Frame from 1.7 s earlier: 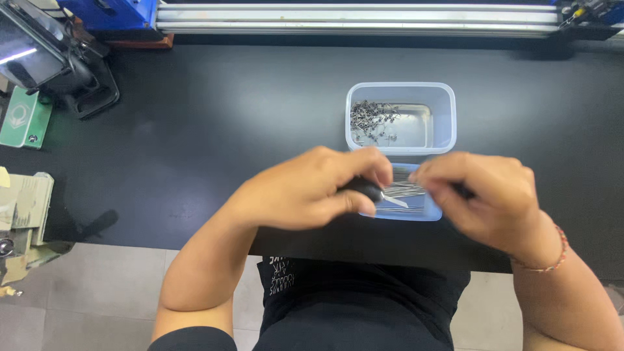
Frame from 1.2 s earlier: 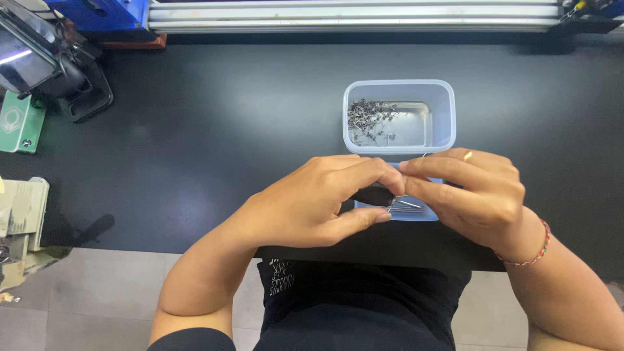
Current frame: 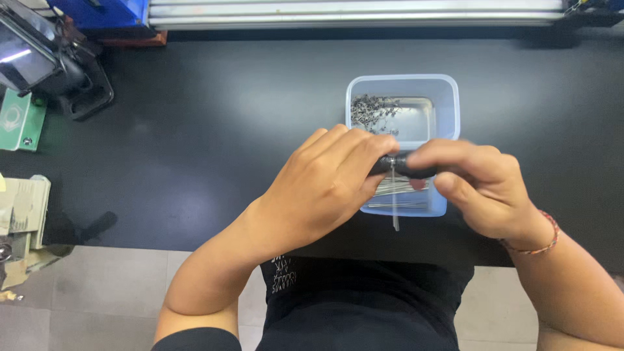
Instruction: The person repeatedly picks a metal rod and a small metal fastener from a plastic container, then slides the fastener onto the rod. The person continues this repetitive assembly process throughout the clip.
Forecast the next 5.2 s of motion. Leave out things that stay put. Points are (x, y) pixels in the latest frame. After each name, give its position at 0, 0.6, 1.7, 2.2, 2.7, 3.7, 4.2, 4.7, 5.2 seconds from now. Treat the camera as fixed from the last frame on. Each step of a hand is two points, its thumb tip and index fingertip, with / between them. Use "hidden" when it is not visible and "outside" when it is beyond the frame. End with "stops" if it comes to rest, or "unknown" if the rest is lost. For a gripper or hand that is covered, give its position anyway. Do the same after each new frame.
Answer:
black-handled tool with metal shaft: (380, 165) (385, 164) (381, 167) (389, 170) (344, 119) (384, 186) (380, 159) (387, 166) (383, 167)
black oval winding handle: (416, 165) (419, 162) (422, 168) (425, 170) hidden hidden (434, 169) (417, 164) (422, 166)
thin metal rod: (394, 190) (394, 163) (398, 168) (401, 171) hidden hidden hidden hidden hidden
thin metal rod: hidden hidden hidden hidden hidden (410, 177) (388, 160) (395, 165) (399, 166)
left hand: (381, 167)/(388, 149) (383, 155)/(396, 136) (384, 161)/(399, 121) (382, 158)/(406, 121) (329, 119)/(357, 83) (397, 204)/(409, 184) (381, 160)/(387, 151) (375, 162)/(392, 152) (388, 168)/(390, 150)
right hand: (442, 180)/(414, 163) (420, 178)/(430, 148) (424, 174)/(421, 169) (409, 183)/(425, 156) (399, 176)/(411, 179) (426, 174)/(423, 177) (424, 179)/(423, 168) (419, 182)/(419, 158) (422, 186)/(416, 152)

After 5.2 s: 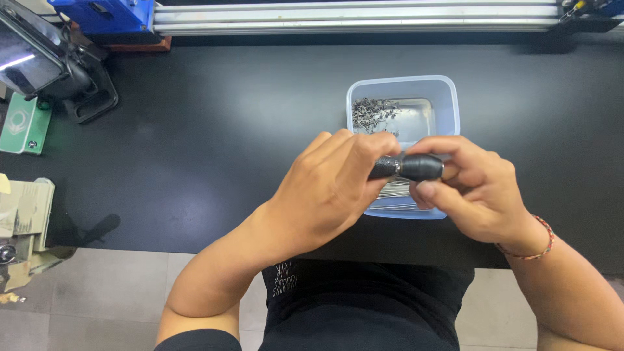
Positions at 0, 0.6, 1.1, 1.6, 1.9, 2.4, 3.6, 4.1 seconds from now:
black-handled tool with metal shaft: (382, 168) (388, 166) (391, 169) (388, 167) (370, 163) (371, 155) (382, 185) (379, 164)
black oval winding handle: (421, 167) (424, 167) (429, 169) (423, 167) (422, 172) (428, 164) hidden (452, 171)
thin metal rod: hidden hidden hidden hidden hidden hidden (419, 161) (390, 163)
left hand: (387, 169)/(389, 151) (383, 154)/(403, 114) (397, 165)/(408, 121) (396, 167)/(405, 123) (362, 165)/(408, 156) (377, 178)/(405, 106) (394, 202)/(402, 181) (385, 174)/(393, 154)
right hand: (421, 186)/(415, 153) (430, 166)/(424, 178) (427, 180)/(431, 157) (420, 183)/(427, 153) (445, 145)/(426, 206) (414, 175)/(424, 154) (421, 168)/(409, 176) (447, 187)/(439, 177)

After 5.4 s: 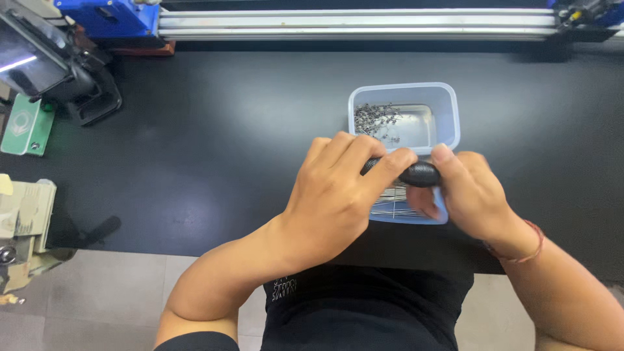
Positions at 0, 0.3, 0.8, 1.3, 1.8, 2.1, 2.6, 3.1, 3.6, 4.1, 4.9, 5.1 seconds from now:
black-handled tool with metal shaft: (371, 167) (388, 169) (388, 175) (388, 173) (384, 170) (378, 159) (359, 134) (372, 160) (386, 194) (394, 189) (387, 169) (385, 168)
black oval winding handle: (420, 174) (420, 172) (423, 173) (426, 171) (427, 175) (435, 168) hidden hidden hidden hidden (418, 168) (417, 166)
thin metal rod: (395, 200) (400, 171) (402, 173) (401, 172) (405, 174) (402, 165) hidden hidden hidden hidden hidden hidden
thin metal rod: hidden hidden hidden hidden hidden hidden hidden hidden (419, 185) (417, 168) (397, 162) (395, 166)
left hand: (372, 163)/(409, 156) (396, 165)/(405, 121) (392, 167)/(409, 124) (381, 167)/(409, 122) (393, 170)/(416, 147) (384, 175)/(406, 112) (360, 142)/(393, 132) (367, 166)/(395, 148) (401, 217)/(408, 191) (406, 205)/(419, 188) (377, 169)/(396, 157) (384, 173)/(398, 153)
right hand: (436, 143)/(438, 219) (431, 163)/(425, 201) (434, 166)/(422, 187) (425, 182)/(426, 164) (413, 188)/(424, 160) (419, 181)/(430, 160) (424, 202)/(423, 203) (416, 196)/(425, 199) (430, 175)/(420, 186) (426, 170)/(430, 153) (419, 188)/(424, 163) (430, 179)/(425, 158)

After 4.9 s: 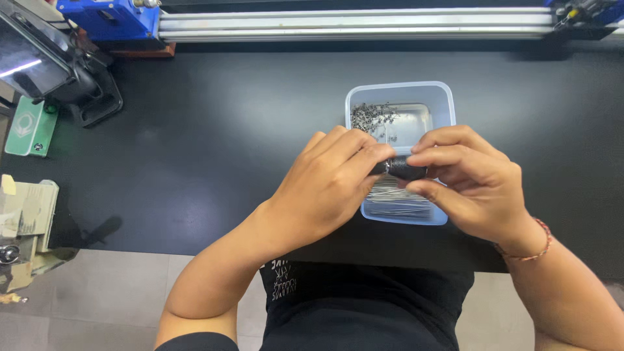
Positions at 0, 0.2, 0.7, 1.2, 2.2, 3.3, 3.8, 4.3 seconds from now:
black-handled tool with metal shaft: (378, 168) (376, 167) (365, 166) (366, 166) (385, 175) (355, 136) (371, 170) (364, 174)
black oval winding handle: (409, 167) (407, 165) (418, 171) (419, 173) (421, 175) hidden hidden (451, 194)
thin metal rod: (388, 161) (385, 165) (394, 201) (394, 195) (396, 177) hidden hidden hidden
left hand: (368, 168)/(386, 156) (375, 172)/(388, 152) (373, 161)/(405, 156) (367, 164)/(406, 161) (371, 163)/(414, 142) (352, 146)/(373, 106) (354, 178)/(395, 150) (374, 189)/(393, 160)
right hand: (410, 187)/(414, 162) (421, 178)/(415, 156) (431, 143)/(431, 217) (434, 140)/(435, 206) (436, 145)/(428, 215) (422, 202)/(422, 210) (395, 197)/(418, 204) (415, 190)/(422, 188)

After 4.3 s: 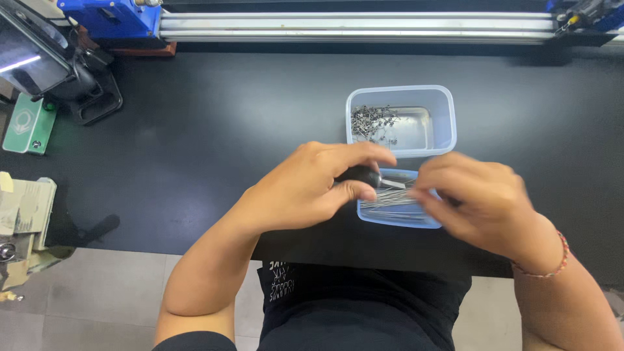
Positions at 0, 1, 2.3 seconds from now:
black-handled tool with metal shaft: (363, 176) (382, 176) (373, 174)
black oval winding handle: (449, 198) (458, 179) (424, 181)
thin metal rod: hidden (389, 174) (398, 209)
left hand: (373, 191)/(392, 163) (383, 185)/(393, 165) (378, 167)/(409, 165)
right hand: (414, 193)/(421, 191) (433, 183)/(435, 163) (437, 152)/(429, 223)

